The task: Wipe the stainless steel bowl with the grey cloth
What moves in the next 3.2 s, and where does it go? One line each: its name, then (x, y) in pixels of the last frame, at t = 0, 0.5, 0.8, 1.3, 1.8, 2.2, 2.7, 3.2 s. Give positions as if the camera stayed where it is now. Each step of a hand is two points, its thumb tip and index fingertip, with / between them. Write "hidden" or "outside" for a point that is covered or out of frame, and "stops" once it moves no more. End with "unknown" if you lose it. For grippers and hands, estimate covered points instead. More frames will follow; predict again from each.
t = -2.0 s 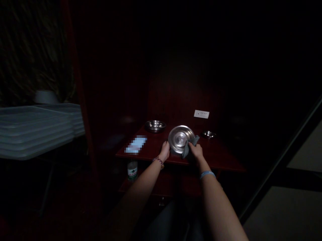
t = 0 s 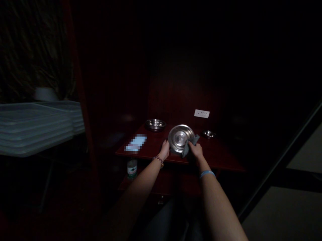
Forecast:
left hand: (172, 137)/(172, 139) (172, 137)/(172, 139) (171, 138)/(171, 140) (170, 137)/(172, 139) (171, 137)/(172, 140) (172, 137)/(172, 141) (175, 138)/(172, 141) (181, 143)/(178, 137)

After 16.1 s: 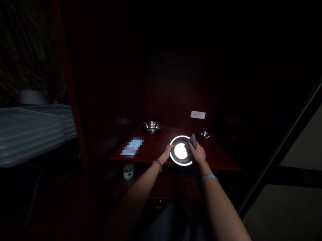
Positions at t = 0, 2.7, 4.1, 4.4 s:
stainless steel bowl: (182, 150) (180, 141) stops
grey cloth: (191, 144) hidden (185, 150) (185, 150)

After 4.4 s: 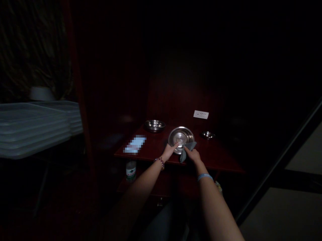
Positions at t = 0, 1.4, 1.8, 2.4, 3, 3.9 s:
right hand: (184, 147)/(187, 152) (180, 147)/(182, 149) stops

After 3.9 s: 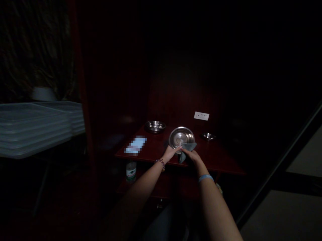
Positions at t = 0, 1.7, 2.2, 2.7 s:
left hand: (183, 147)/(180, 142) (182, 147)/(180, 143) (182, 147)/(180, 141) (178, 142)/(177, 139)

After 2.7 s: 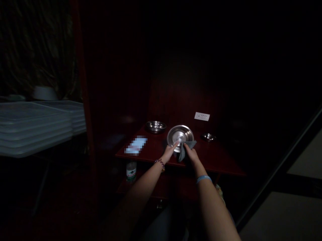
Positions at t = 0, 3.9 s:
stainless steel bowl: (180, 139) (183, 145)
grey cloth: (186, 149) (191, 153)
right hand: (184, 145)/(183, 148) (190, 148)/(193, 154)

